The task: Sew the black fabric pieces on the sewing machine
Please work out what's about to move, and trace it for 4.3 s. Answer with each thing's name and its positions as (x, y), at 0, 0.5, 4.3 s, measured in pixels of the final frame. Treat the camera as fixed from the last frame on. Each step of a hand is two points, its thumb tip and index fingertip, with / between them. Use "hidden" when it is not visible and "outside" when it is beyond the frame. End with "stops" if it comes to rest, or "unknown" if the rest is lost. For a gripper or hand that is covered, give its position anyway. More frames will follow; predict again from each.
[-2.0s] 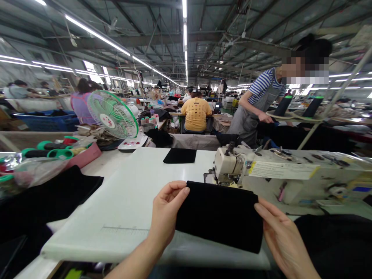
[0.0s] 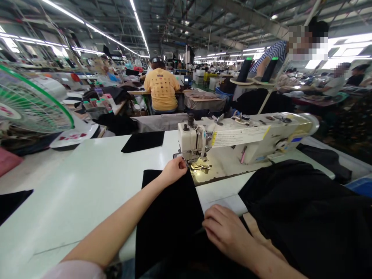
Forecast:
black fabric piece: (170, 215) (169, 208) hidden
left hand: (185, 170)/(184, 169) (185, 166)/(184, 162) (194, 247)/(188, 200)
right hand: (208, 226)/(203, 231) (208, 223)/(200, 224) (319, 212)/(301, 204)

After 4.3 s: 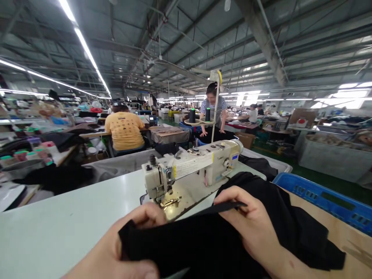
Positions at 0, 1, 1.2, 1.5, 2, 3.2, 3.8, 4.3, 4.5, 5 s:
black fabric piece: (189, 244) outside outside (127, 273) (140, 274) (152, 248) (152, 242) outside outside (139, 273)
right hand: (215, 205)/(215, 205) outside (171, 266)/outside (158, 230)/(160, 231) (175, 229)/(175, 219) (187, 208)/(190, 205) (185, 206)/(188, 205) outside/(175, 270) outside (184, 268)/(179, 276)

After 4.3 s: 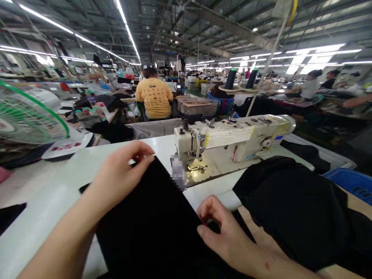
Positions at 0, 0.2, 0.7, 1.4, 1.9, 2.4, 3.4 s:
black fabric piece: (148, 225) (166, 226) (170, 210) (170, 206) (165, 186) (164, 163) (152, 195)
left hand: (159, 166)/(159, 166) (178, 173)/(179, 174) (182, 170)/(181, 167) (182, 169)/(181, 165) (182, 207)/(192, 200) (181, 175)/(186, 174) (169, 211)/(178, 207)
right hand: (203, 230)/(203, 221) (203, 230)/(201, 232) (206, 219)/(201, 223) (205, 219)/(199, 222) (198, 202)/(191, 201) (190, 176)/(186, 177) (193, 206)/(187, 191)

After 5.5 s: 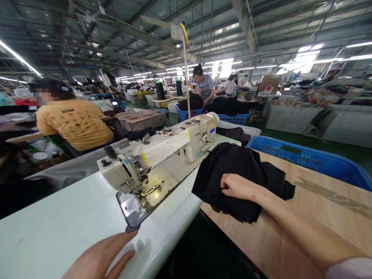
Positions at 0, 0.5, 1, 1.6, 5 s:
black fabric piece: (235, 172) (238, 175) (252, 172) (178, 220) outside
right hand: (224, 189)/(223, 194) (239, 162)/(238, 165) (254, 133)/(256, 133) (174, 194)/(169, 176) (154, 274)/outside

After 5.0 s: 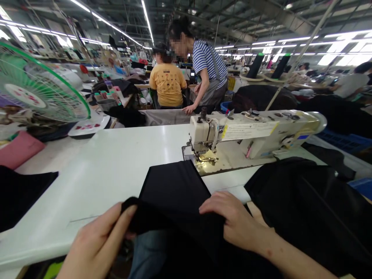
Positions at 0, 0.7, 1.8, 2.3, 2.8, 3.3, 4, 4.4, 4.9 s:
black fabric piece: (174, 205) (172, 189) (189, 187) (190, 187) (190, 184) (191, 181) (179, 204) (180, 197) (180, 190)
right hand: (210, 213)/(201, 211) (194, 173)/(195, 174) (223, 164)/(223, 161) (226, 165)/(227, 161) (224, 164)/(224, 163) (226, 163)/(230, 162) (212, 211)/(209, 212) (216, 208)/(210, 211) (214, 205)/(207, 206)

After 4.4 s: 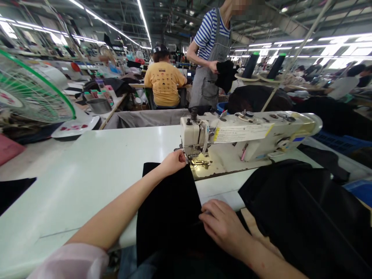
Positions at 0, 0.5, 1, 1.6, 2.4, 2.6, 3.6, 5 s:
black fabric piece: (169, 208) (169, 199) (168, 186) (166, 164) (163, 150) (162, 154) (157, 176) hidden
left hand: (184, 165)/(185, 162) (186, 161)/(188, 157) (188, 218)/(197, 213) (186, 187)/(192, 183) (183, 164)/(188, 160) (182, 171)/(185, 161) (164, 202)/(180, 190) (172, 170)/(176, 162)
right hand: (207, 220)/(200, 223) (205, 216)/(197, 218) (201, 213)/(197, 215) (198, 186)/(191, 184) (196, 182)/(190, 174) (198, 187)/(192, 181) (219, 191)/(211, 186) (368, 230)/(346, 223)

